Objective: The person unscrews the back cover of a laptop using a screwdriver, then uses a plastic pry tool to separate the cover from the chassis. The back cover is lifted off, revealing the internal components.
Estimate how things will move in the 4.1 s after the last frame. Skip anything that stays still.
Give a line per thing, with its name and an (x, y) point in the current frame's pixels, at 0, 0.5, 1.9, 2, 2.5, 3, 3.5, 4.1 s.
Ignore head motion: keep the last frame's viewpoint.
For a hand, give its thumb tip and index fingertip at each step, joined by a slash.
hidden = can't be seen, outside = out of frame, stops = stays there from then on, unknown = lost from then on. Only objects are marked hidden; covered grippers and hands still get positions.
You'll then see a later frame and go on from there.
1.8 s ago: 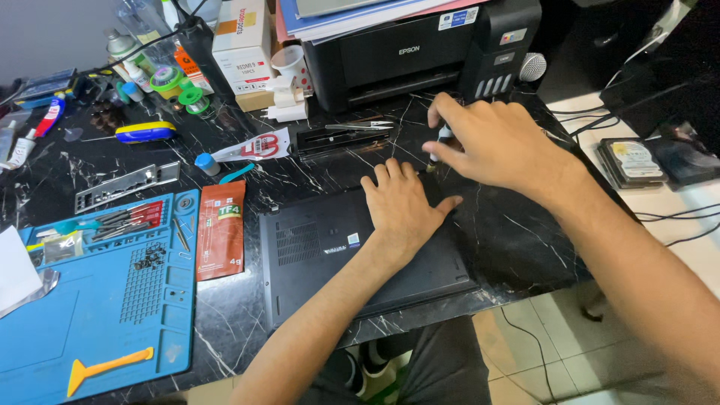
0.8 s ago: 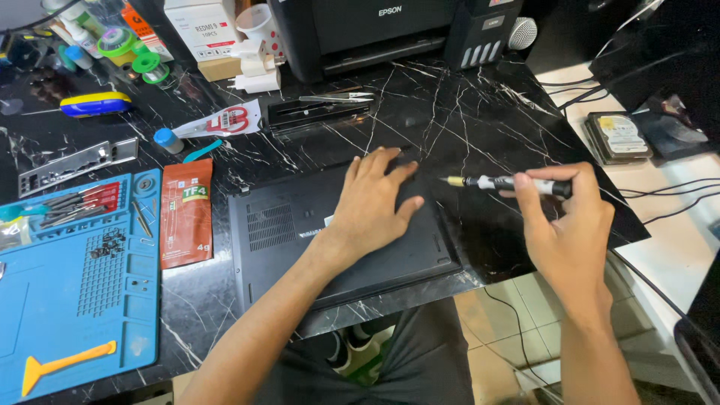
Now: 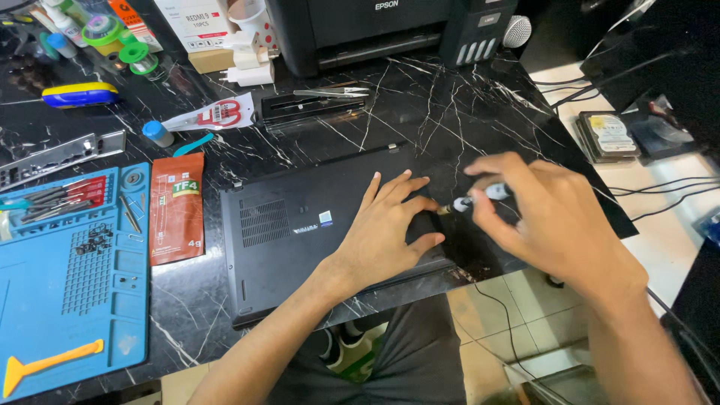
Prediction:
black and white precision screwdriver: (486, 195) (460, 175) (443, 174) (445, 175) (460, 177) (458, 181) (456, 184) (541, 163)
left hand: (441, 239)/(437, 215) (431, 243)/(431, 204) (481, 200)/(444, 191) (459, 189)/(460, 177) (468, 192)/(473, 200) (469, 207)/(469, 200) (470, 198)/(470, 204) (438, 270)/(424, 206)
right hand: (476, 195)/(475, 169) (441, 170)/(464, 153) (464, 155)/(449, 119) (449, 163)/(430, 123) (474, 157)/(457, 125) (450, 164)/(433, 124) (469, 157)/(452, 123) (549, 160)/(562, 159)

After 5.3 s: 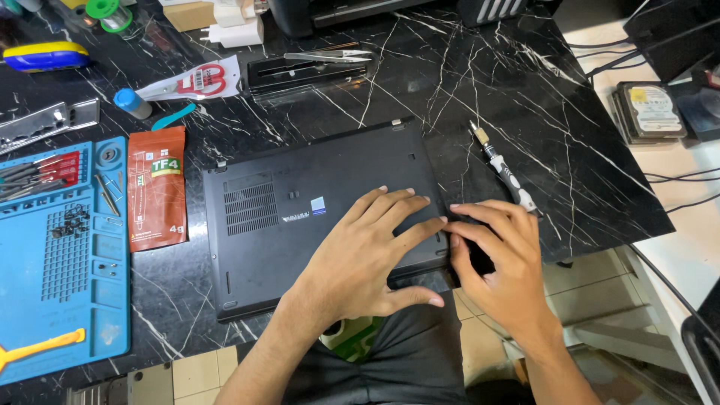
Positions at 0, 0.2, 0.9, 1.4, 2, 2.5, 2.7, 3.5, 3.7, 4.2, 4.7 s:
black and white precision screwdriver: (504, 172) (504, 172) (504, 172) (504, 172) (504, 172) (504, 172) (504, 172) (575, 171) (551, 202) (518, 205) (499, 220)
left hand: (447, 304)/(441, 222) (445, 305)/(433, 223) (442, 314)/(430, 220) (437, 315)/(423, 225) (450, 314)/(431, 239) (448, 312)/(428, 219) (447, 312)/(428, 222) (442, 322)/(439, 250) (441, 320)/(440, 251) (441, 317)/(438, 249) (442, 317)/(436, 243)
right hand: (457, 231)/(447, 230) (452, 236)/(445, 228) (439, 252)/(438, 231) (439, 262)/(452, 213) (438, 264)/(444, 219) (431, 267)/(439, 229) (426, 273)/(437, 230) (646, 165)/(629, 158) (602, 175)/(589, 188) (557, 184)/(550, 189) (518, 212)/(515, 207)

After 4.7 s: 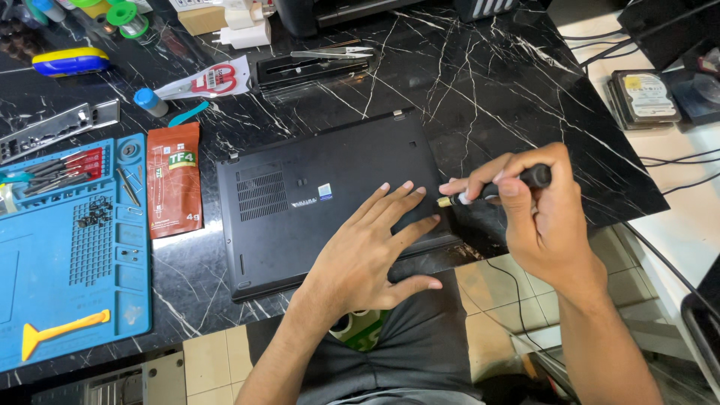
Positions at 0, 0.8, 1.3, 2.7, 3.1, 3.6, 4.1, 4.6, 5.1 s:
black and white precision screwdriver: (493, 189) (522, 157) (474, 152) (494, 134) stops
orange plastic pry tool: (64, 328) (64, 328) (64, 328) (64, 328) (64, 328) (64, 328) (30, 339) (69, 256) (309, 85)
left hand: (444, 286)/(437, 220) (452, 276)/(433, 212) (456, 285)/(433, 209) (251, 147)/(249, 149) (257, 163)/(234, 137) outside outside outside (223, 153)/(234, 144)
right hand: (508, 178)/(507, 175) (551, 147)/(548, 147) (477, 176)/(467, 165) (354, 122)/(363, 120) (342, 128)/(347, 114) (59, 343)/(39, 324) (46, 336)/(48, 329) (80, 263)/(91, 250) (286, 104)/(303, 98)

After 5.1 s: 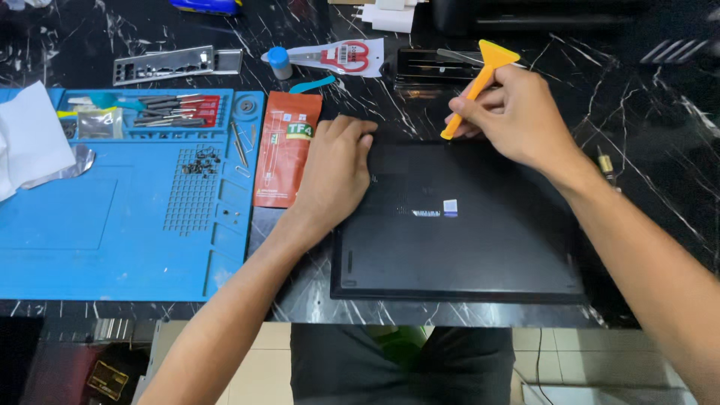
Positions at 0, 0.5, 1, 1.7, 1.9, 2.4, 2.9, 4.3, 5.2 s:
orange plastic pry tool: (476, 90) (437, 93) (437, 93) (417, 101) (417, 97) (416, 99) (417, 94) (392, 98) (385, 99)
left hand: (364, 137)/(376, 130) (372, 142)/(384, 135) (373, 138)/(385, 134) (372, 136)/(384, 134) (371, 136)/(381, 134) (369, 135)/(381, 133) (369, 133)/(383, 134) (362, 134)/(381, 140) (345, 153)/(364, 119)
right hand: (451, 104)/(469, 103) (417, 100)/(425, 102) (417, 101)/(424, 104) (407, 113)/(408, 105) (404, 114)/(408, 101) (403, 109)/(407, 102) (401, 110)/(406, 95) (377, 113)/(382, 99) (372, 113)/(379, 103)

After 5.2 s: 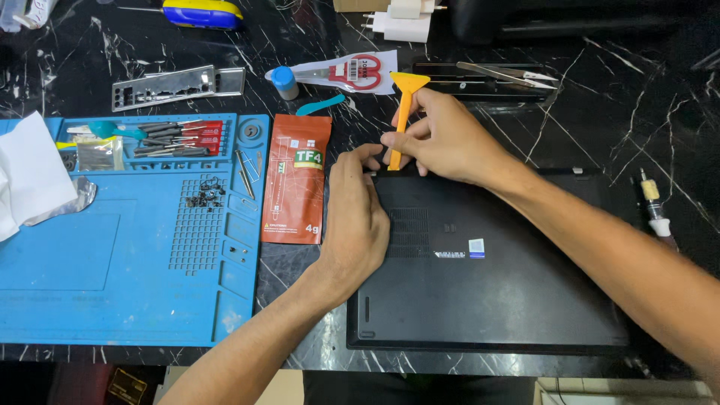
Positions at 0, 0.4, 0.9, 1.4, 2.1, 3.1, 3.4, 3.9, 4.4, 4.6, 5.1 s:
orange plastic pry tool: (402, 120) (402, 122) (403, 120) (385, 120) (393, 119) (391, 119) (404, 120) (407, 118) (419, 121) (428, 122) (427, 120)
left hand: (360, 185)/(380, 149) (360, 180)/(380, 154) (361, 184)/(383, 160) (361, 182)/(383, 159) (364, 180)/(386, 163) (361, 181)/(383, 166) (362, 182)/(385, 165) (388, 182)/(404, 171) (392, 185)/(404, 174) (398, 188)/(402, 173) (440, 191)/(411, 171)
right hand: (389, 139)/(395, 126) (387, 135)/(393, 126) (386, 136)/(392, 127) (375, 142)/(379, 132) (379, 140)/(383, 128) (378, 139)/(382, 128) (391, 140)/(394, 131) (399, 140)/(401, 123) (407, 143)/(410, 127) (415, 141)/(418, 129) (413, 139)/(416, 130)

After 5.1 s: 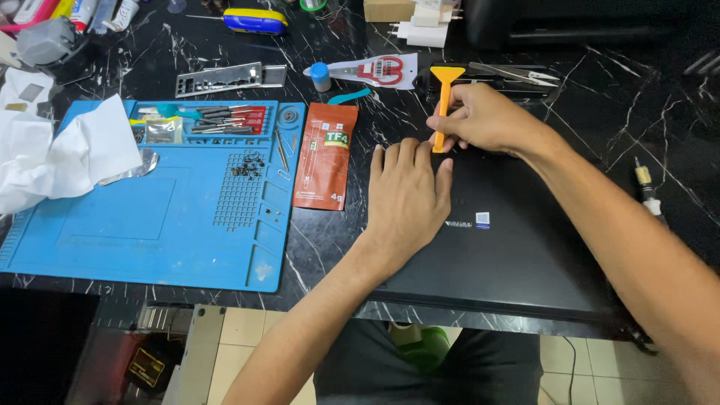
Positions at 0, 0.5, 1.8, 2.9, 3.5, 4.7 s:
orange plastic pry tool: (442, 108) (459, 109) (532, 110) (574, 112) (701, 131) (644, 114)
left hand: (450, 161)/(427, 150) (441, 157)/(430, 153) (624, 352)/(593, 256) (630, 333)/(596, 259) (607, 195)/(564, 152) (657, 282)/(594, 161)
right hand: (429, 123)/(432, 118) (447, 127)/(450, 116) (517, 126)/(521, 131) (557, 129)/(563, 132) (656, 142)/(671, 138) (621, 120)/(622, 129)

